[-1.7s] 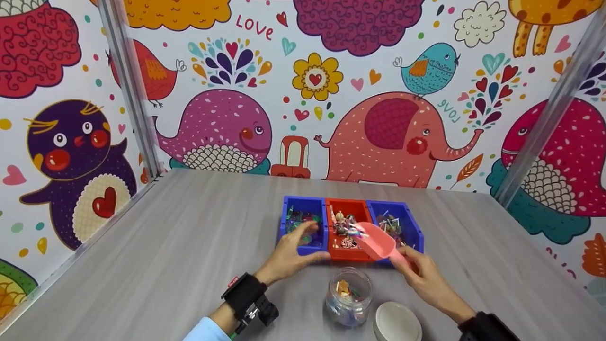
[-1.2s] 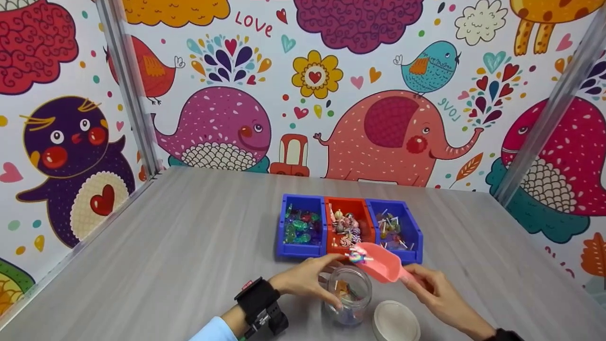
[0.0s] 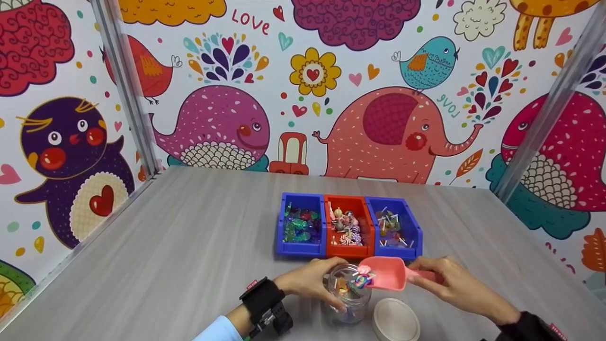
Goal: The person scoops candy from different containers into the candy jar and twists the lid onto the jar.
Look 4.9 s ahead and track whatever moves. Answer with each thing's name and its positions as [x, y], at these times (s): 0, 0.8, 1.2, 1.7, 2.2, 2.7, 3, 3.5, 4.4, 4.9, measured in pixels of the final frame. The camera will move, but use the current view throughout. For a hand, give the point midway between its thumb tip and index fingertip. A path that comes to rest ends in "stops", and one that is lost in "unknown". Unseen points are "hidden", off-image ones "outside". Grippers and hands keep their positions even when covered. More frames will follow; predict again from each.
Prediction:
pink plastic scoop: [388, 274] [387, 272] [387, 272] [381, 266] [353, 234] [317, 231] [310, 232] [306, 232] [299, 231] [296, 233]
scoopful of swirl lollipops: [363, 278] [353, 291] [353, 291] hidden hidden hidden hidden hidden hidden hidden
left hand: [347, 292] [347, 291] [346, 289] [331, 270] [288, 228] [280, 229] stops
right hand: [406, 282] [403, 284] [404, 284] [398, 276] [368, 245] [331, 233] [323, 232] [314, 220] [314, 234] [309, 238]

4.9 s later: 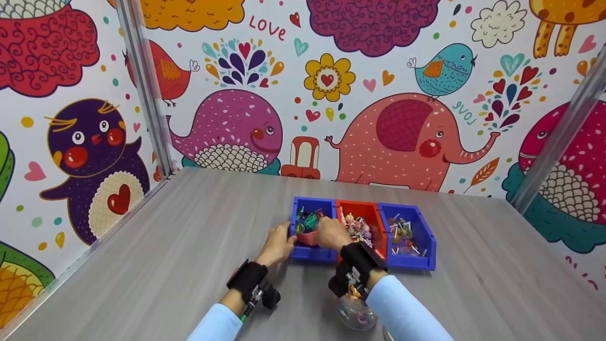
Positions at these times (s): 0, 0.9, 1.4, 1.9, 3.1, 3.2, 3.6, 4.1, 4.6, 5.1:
pink plastic scoop: [308, 237] [311, 233] [315, 227] [317, 225] [331, 219] [333, 216] [344, 218] [358, 225] [370, 243] [382, 266]
scoopful of translucent colorful candies: hidden [305, 228] [305, 226] [305, 224] [318, 215] [320, 212] [328, 212] [342, 219] [360, 238] [371, 263]
left hand: [294, 234] [293, 234] [294, 234] [294, 234] [293, 234] [292, 234] [292, 233] [308, 226] [338, 250] [358, 291]
right hand: [320, 243] [320, 243] [320, 235] [324, 235] [342, 235] [344, 233] [355, 232] [371, 240] [387, 256] [402, 276]

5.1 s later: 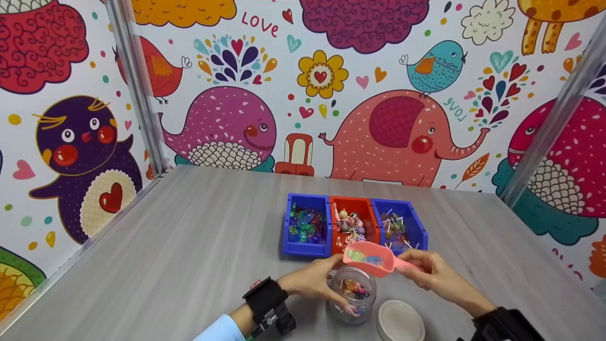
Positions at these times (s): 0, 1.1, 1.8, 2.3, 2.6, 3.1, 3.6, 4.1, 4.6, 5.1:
pink plastic scoop: [375, 260] [385, 273] [385, 272] [384, 272] [385, 270] [384, 254] [374, 230] [366, 227] [368, 227] [365, 234]
scoopful of translucent colorful candies: [365, 258] [376, 278] [365, 280] [353, 285] [353, 285] [353, 285] [353, 285] hidden hidden hidden
left hand: [352, 285] [353, 294] [353, 293] [353, 293] [353, 293] [344, 274] [302, 229] [289, 223] [287, 228] [287, 229]
right hand: [395, 270] [404, 282] [401, 282] [398, 281] [403, 279] [402, 263] [387, 238] [376, 230] [374, 226] [370, 227]

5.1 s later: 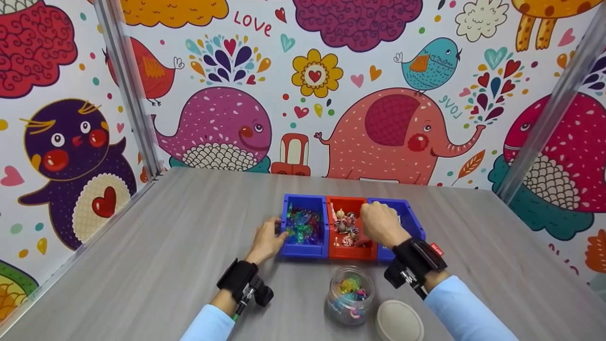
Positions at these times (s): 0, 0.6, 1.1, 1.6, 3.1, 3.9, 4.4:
pink plastic scoop: [363, 234] [357, 234] [353, 233] [354, 230] [350, 225] stops
right hand: [368, 227] [366, 234] [366, 235] stops

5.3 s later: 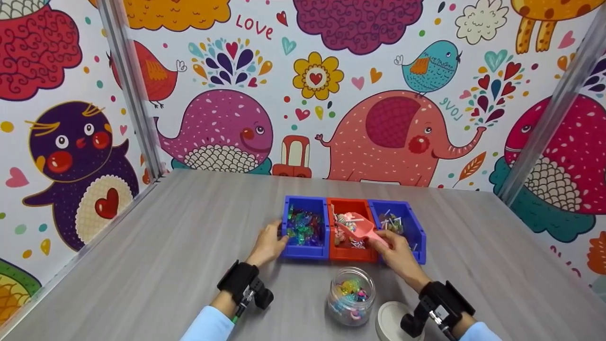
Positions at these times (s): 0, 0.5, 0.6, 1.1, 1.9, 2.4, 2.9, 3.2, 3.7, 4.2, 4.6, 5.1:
pink plastic scoop: [360, 226] [364, 234] [366, 236] [370, 244] [376, 255] [383, 271] [384, 280] [387, 281] [388, 280] [388, 275] [382, 274] [382, 268]
scoopful of pink and striped lollipops: [348, 224] [353, 229] [353, 230] [355, 237] [360, 250] [364, 268] [365, 280] [368, 281] [370, 283] [371, 280] [354, 293] [354, 293]
left hand: [283, 233] [289, 227] [292, 227] [311, 231] [347, 285] [351, 293] stops
right hand: [369, 242] [377, 247] [380, 248] [386, 255] [397, 264] [403, 275] [404, 282] [406, 283] [408, 283] [405, 282] [397, 283] [398, 278]

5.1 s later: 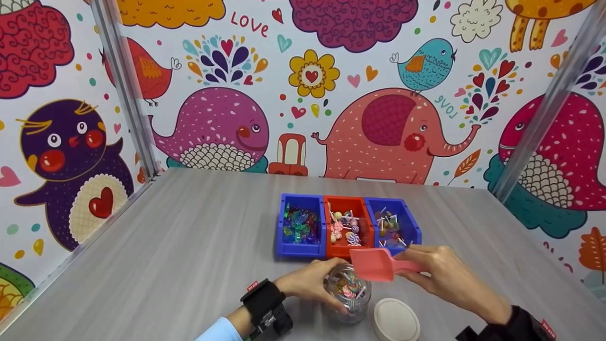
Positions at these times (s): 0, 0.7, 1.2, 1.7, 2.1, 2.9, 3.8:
pink plastic scoop: [378, 265] [389, 281] [373, 273] [379, 247] [404, 221] [408, 229] [399, 235]
left hand: [347, 293] [347, 293] [348, 292] [346, 290] [327, 254] [281, 223] [281, 225]
right hand: [393, 275] [409, 280] [391, 276] [401, 254] [422, 233] [416, 234] [407, 235]

